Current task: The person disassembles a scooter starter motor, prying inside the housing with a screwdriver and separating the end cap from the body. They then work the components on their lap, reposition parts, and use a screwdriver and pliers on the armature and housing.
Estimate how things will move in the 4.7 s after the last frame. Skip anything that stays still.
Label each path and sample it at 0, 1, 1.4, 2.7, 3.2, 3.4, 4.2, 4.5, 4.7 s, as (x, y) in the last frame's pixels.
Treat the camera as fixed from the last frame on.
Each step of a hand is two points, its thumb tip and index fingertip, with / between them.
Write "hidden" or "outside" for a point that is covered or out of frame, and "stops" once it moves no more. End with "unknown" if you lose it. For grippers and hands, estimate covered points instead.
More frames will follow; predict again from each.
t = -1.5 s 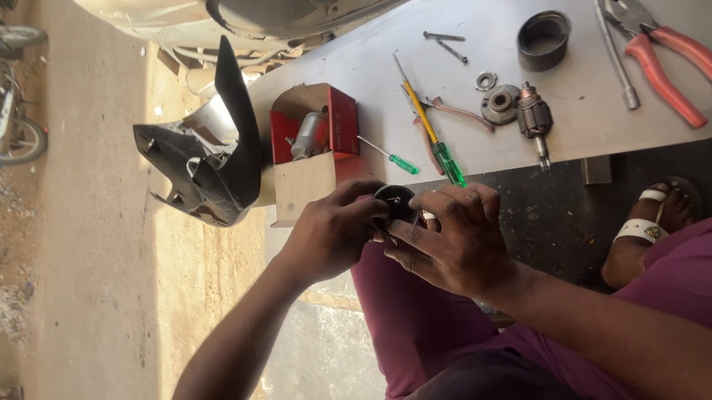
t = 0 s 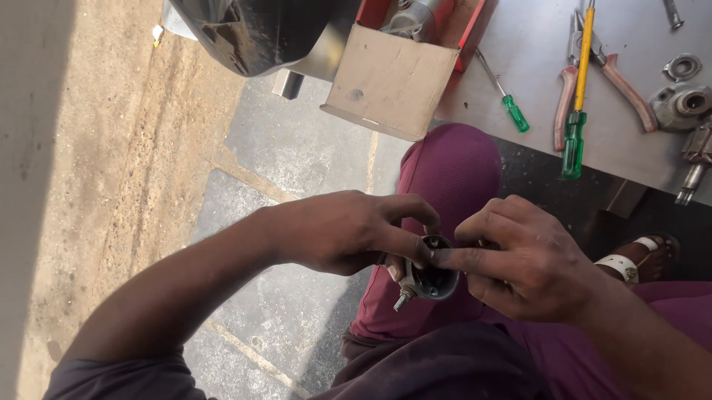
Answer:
round metal starter motor end cap: (428, 272) outside outside outside outside outside outside outside outside
left hand: (394, 261)/(427, 260) (409, 399)/outside outside outside outside/(445, 399) outside/(441, 398) (411, 397)/(431, 386) (408, 393)/(428, 387) outside/(425, 396)
right hand: (470, 270)/(442, 254) outside outside outside/(457, 393) outside outside outside (445, 395)/(438, 396) (445, 396)/(440, 398)

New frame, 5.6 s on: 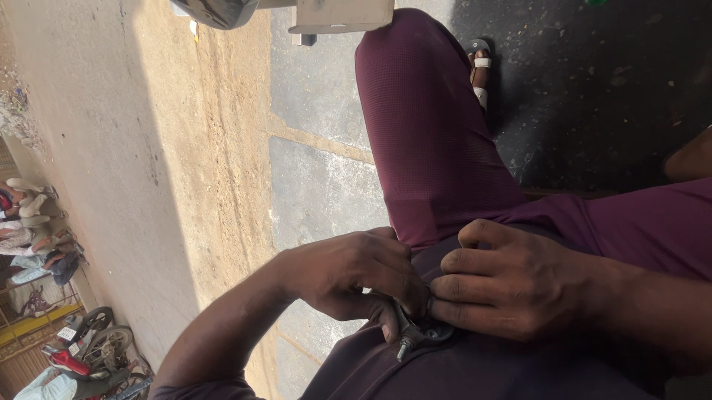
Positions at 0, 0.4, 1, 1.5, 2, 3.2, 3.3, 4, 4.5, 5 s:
round metal starter motor end cap: (422, 322) (421, 321) (431, 319) (434, 326) (438, 328) (434, 331) (434, 331) (441, 338) stops
left hand: (393, 326)/(413, 319) (395, 324)/(417, 315) (396, 339)/(422, 319) (404, 359)/(424, 329) (409, 357)/(429, 327) (409, 359)/(426, 330) (410, 360)/(426, 332) (408, 368)/(428, 339) (412, 360)/(422, 332) (411, 353)/(423, 331)
right hand: (448, 312)/(433, 307) (451, 327)/(434, 321) (478, 314)/(456, 304) (449, 325)/(436, 306) (447, 321)/(438, 307) (443, 332)/(442, 310) (442, 333)/(444, 312) (448, 325)/(445, 315) (437, 325)/(436, 309) (445, 325)/(441, 310)

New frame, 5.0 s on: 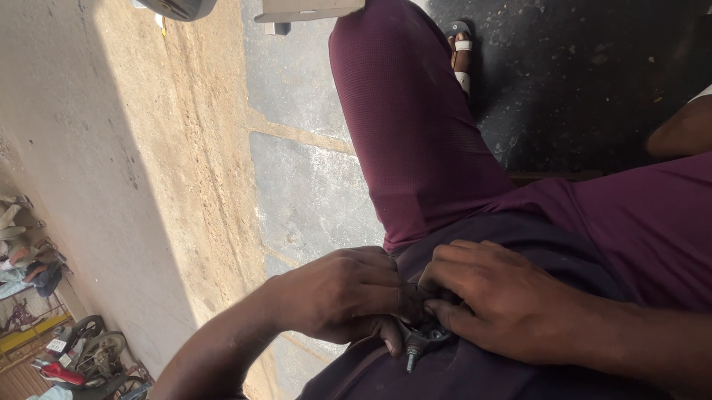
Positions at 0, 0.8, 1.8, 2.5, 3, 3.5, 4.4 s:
round metal starter motor end cap: (423, 328) (438, 333) (428, 315) (411, 166) (417, 168) (398, 134) (392, 128)
left hand: (398, 345)/(409, 322) (409, 364)/(421, 334) (404, 340)/(404, 311) (402, 194)/(402, 185) (412, 199)/(405, 191) (395, 174)/(392, 161) (395, 174)/(397, 155)
right hand: (433, 314)/(428, 299) (452, 333)/(445, 313) (430, 313)/(430, 291) (423, 163)/(421, 155) (429, 161)/(428, 154) (405, 138)/(406, 131) (399, 136)/(400, 123)

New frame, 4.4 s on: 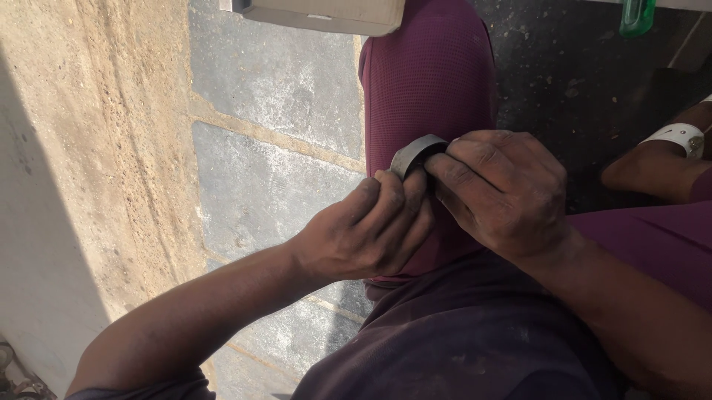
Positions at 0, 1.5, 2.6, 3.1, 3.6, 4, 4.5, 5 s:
round metal starter motor end cap: (418, 158) (418, 159) (437, 157) (437, 151) (436, 151) (434, 150) (430, 154) (448, 148)
left hand: (413, 207)/(417, 186) (417, 208)/(418, 189) (419, 186)/(428, 178) (426, 182)/(432, 170) (424, 183)/(427, 174) (423, 180)/(426, 176) (430, 187)/(427, 184) (430, 179)/(436, 171)
right hand: (428, 168)/(434, 156) (426, 167)/(430, 158) (446, 153)/(464, 127) (454, 146)/(466, 132) (462, 150)/(475, 134) (457, 152)/(458, 139) (453, 152)/(445, 146) (465, 192)/(465, 172)

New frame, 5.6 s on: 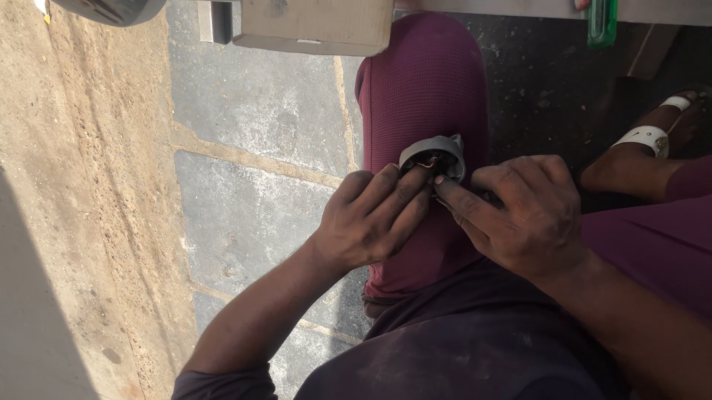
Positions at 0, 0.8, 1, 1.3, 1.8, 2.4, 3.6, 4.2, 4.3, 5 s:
left hand: (416, 192)/(418, 186) (423, 192)/(423, 180) (422, 190)/(424, 177) (420, 188)/(415, 188) (422, 189)/(415, 189) (422, 189)/(412, 187) (427, 182)/(420, 166) (422, 186)/(417, 175) (417, 186)/(419, 177) (423, 175)/(422, 162)

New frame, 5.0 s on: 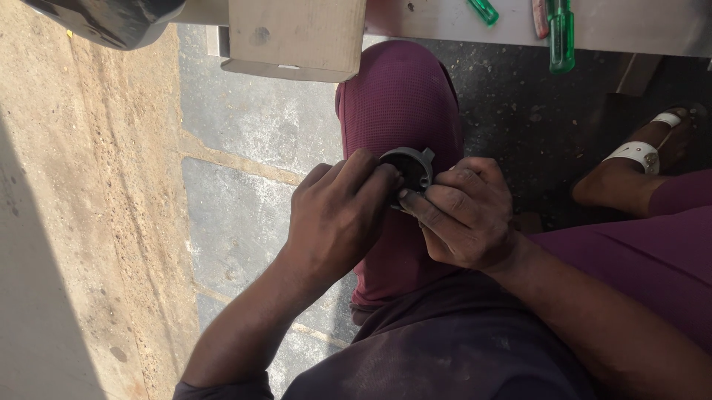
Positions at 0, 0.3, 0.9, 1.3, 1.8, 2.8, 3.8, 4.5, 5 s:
round metal starter motor end cap: (407, 174) (407, 172) (408, 171) (409, 169) (409, 169) (416, 160) (387, 144) (387, 158) (388, 156)
needle-nose pliers with faded pink handles: (540, 19) (540, 19) (540, 19) (540, 19) (540, 19) (540, 19) (540, 19) outside outside
left hand: (390, 189)/(388, 177) (395, 182)/(389, 170) (405, 176)/(388, 168) (405, 175)/(389, 166) (403, 180)/(394, 164) (405, 181)/(420, 160) (376, 168)/(382, 152) (380, 179)/(383, 164) (382, 174)/(379, 167)
right hand: (408, 202)/(402, 192) (414, 199)/(406, 191) (414, 200)/(410, 193) (414, 198)/(411, 192) (419, 198)/(411, 192) (430, 188)/(405, 180) (393, 175)/(377, 169) outside outside

